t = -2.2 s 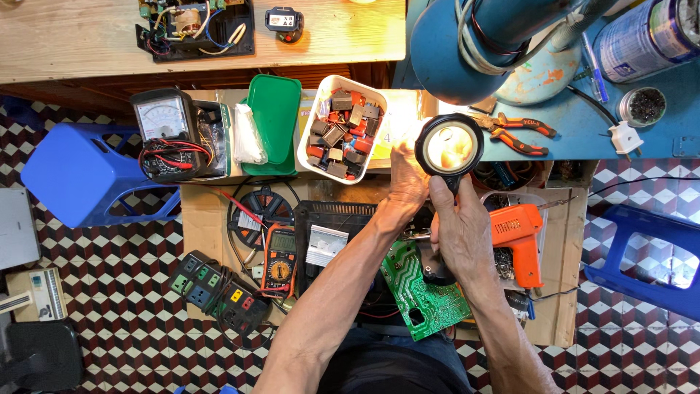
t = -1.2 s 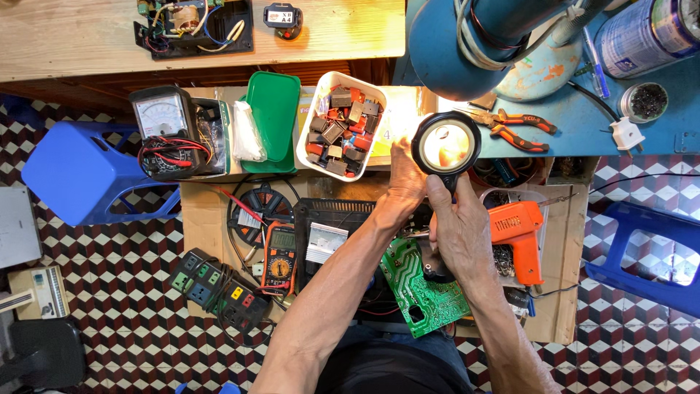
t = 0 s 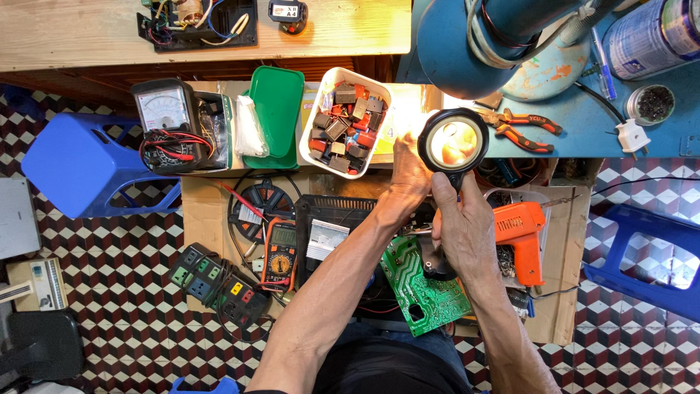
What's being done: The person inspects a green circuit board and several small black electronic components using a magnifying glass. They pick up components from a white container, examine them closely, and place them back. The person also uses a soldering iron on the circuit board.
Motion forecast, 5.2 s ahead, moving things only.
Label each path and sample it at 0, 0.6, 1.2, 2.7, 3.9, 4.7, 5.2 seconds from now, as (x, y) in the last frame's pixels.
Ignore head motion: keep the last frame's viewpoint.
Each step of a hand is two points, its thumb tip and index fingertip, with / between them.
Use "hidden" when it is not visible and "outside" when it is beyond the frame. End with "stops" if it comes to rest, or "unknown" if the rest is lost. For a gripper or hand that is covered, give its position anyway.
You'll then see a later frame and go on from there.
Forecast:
black magnifying glass with clip stand: (454, 143) (455, 144) (456, 143) (463, 169) (461, 218) (419, 222) (500, 209)
small black electronic component: hidden hidden hidden (350, 149) (307, 136) hidden hidden
right hand: (437, 176)/(441, 159) (437, 176)/(439, 163) (438, 177)/(441, 162) (446, 198)/(442, 201) (447, 259)/(453, 262) (384, 261)/(401, 254) (470, 240)/(472, 258)

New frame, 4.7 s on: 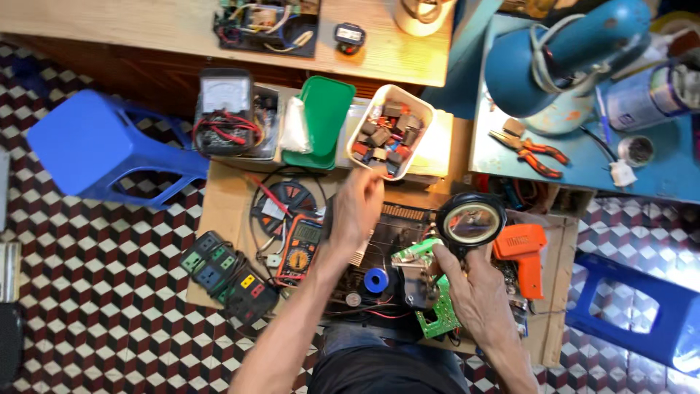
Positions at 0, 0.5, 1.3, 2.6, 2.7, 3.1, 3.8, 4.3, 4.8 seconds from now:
black magnifying glass with clip stand: (471, 222) (528, 224) (527, 206) (528, 183) (528, 182) (527, 175) (506, 164) (495, 161) (497, 159)
small dark box capacitor: hidden hidden (414, 133) (461, 158) (460, 158) (456, 143) (460, 155) hidden hidden
left hand: (379, 185)/(381, 172) (423, 135)/(424, 130) (417, 144)/(413, 120) (455, 143)/(453, 141) (456, 144)/(454, 143) (451, 149)/(454, 149) (452, 151)/(462, 151) unknown
right hand: (441, 251)/(448, 252) (505, 246)/(502, 265) (506, 226)/(504, 254) (512, 202)/(498, 208) (511, 201)/(499, 207) (510, 194)/(499, 207) (496, 184)/(487, 184) (487, 183)/(482, 185) (490, 180)/(483, 183)

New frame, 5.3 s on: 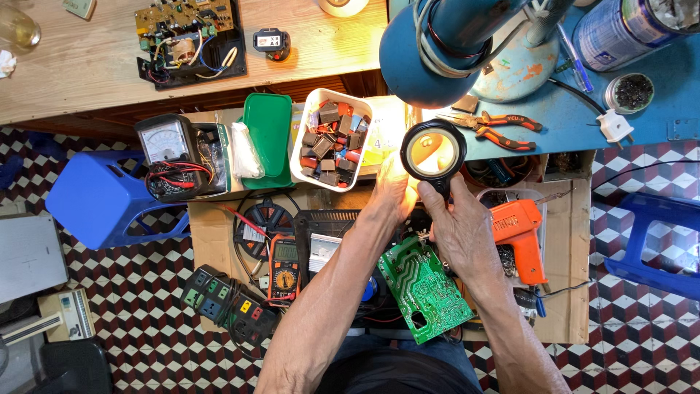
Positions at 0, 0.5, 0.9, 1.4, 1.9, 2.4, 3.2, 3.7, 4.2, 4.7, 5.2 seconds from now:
black magnifying glass with clip stand: (432, 152) (429, 155) (428, 155) (429, 156) (432, 155) (433, 156) (433, 155) (490, 148) (533, 156) (509, 142) (430, 147)
right hand: (421, 185)/(431, 179) (419, 186)/(430, 184) (419, 187)/(430, 180) (418, 189)/(428, 187) (419, 189)/(428, 186) (419, 189)/(428, 182) (418, 189)/(431, 174) (463, 180)/(460, 180) (507, 184)/(498, 181) (482, 170)/(473, 176) (418, 175)/(429, 181)

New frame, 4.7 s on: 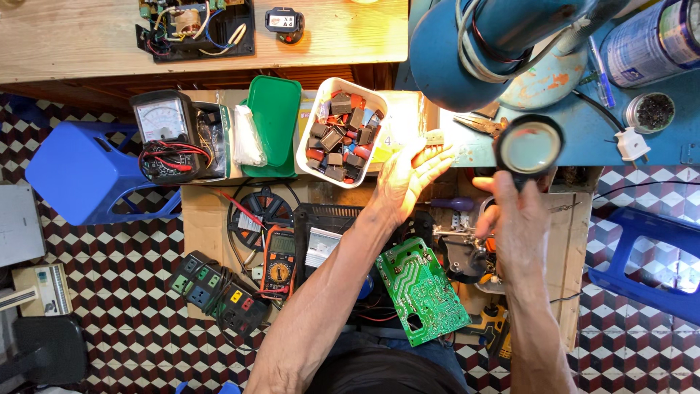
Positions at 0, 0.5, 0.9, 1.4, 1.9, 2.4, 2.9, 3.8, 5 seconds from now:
black magnifying glass with clip stand: (529, 148) (448, 145) (447, 143) (447, 144) (448, 145) (448, 145) (446, 147) (445, 147) (440, 148)
left hand: (418, 140)/(438, 136) (413, 150)/(422, 145) (415, 148)/(425, 144) (415, 150)/(424, 147) (412, 150)/(422, 146) (416, 151)/(424, 146) (414, 151)/(426, 145) (415, 151)/(427, 145) (410, 154)/(420, 151)
right hand: (499, 174)/(487, 179) (434, 174)/(442, 180) (434, 173)/(440, 183) (434, 174)/(439, 184) (434, 176)/(440, 185) (432, 178)/(439, 192) (431, 178)/(440, 185) (431, 179)/(438, 185) (426, 178)/(436, 185)

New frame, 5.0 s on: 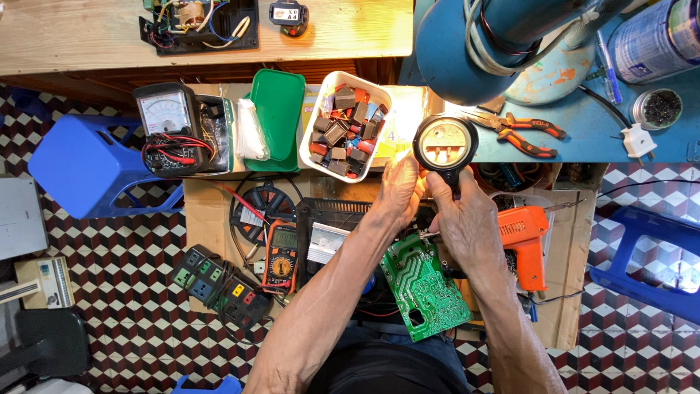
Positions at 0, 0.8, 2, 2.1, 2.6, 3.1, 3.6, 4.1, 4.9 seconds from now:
black magnifying glass with clip stand: (445, 144) (446, 142) (456, 140) (455, 140) (456, 140) (453, 139) (447, 140) (448, 141) (428, 143)
small dark box capacitor: (444, 138) (446, 136) (451, 131) (452, 129) (453, 131) (451, 131) (444, 131) (445, 133) (429, 134)
left hand: (414, 151)/(425, 148) (414, 148)/(427, 145) (426, 143)/(433, 140) (428, 143)/(436, 138) (430, 146)/(437, 140) (427, 147)/(438, 140) (426, 157)/(436, 140) (424, 159)/(434, 141) (410, 149)/(415, 129)
right hand: (431, 174)/(441, 182) (431, 172)/(443, 181) (440, 172)/(451, 183) (439, 172)/(450, 184) (440, 171)/(449, 182) (438, 171)/(446, 177) (432, 174)/(439, 182) (433, 174)/(440, 179) (414, 177)/(424, 179)

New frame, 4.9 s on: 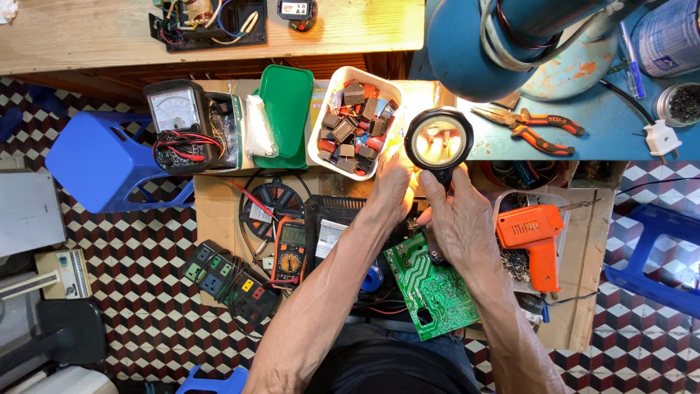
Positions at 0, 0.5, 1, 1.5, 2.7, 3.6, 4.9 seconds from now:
black magnifying glass with clip stand: (439, 140) (461, 145) (472, 145) (477, 142) (484, 137) stops
small dark box capacitor: (440, 130) (458, 134) (468, 132) (473, 130) (478, 126) stops
left hand: (419, 145)/(425, 125) (431, 145)/(439, 137) (439, 143)/(448, 142) (442, 145)/(449, 141) (448, 143)/(450, 147) stops
right hand: (423, 176)/(434, 177) (443, 180)/(449, 178) (450, 179)/(459, 168) (455, 180)/(468, 157) (459, 174)/(477, 149) (461, 177)/(474, 154) (458, 179)/(471, 157)

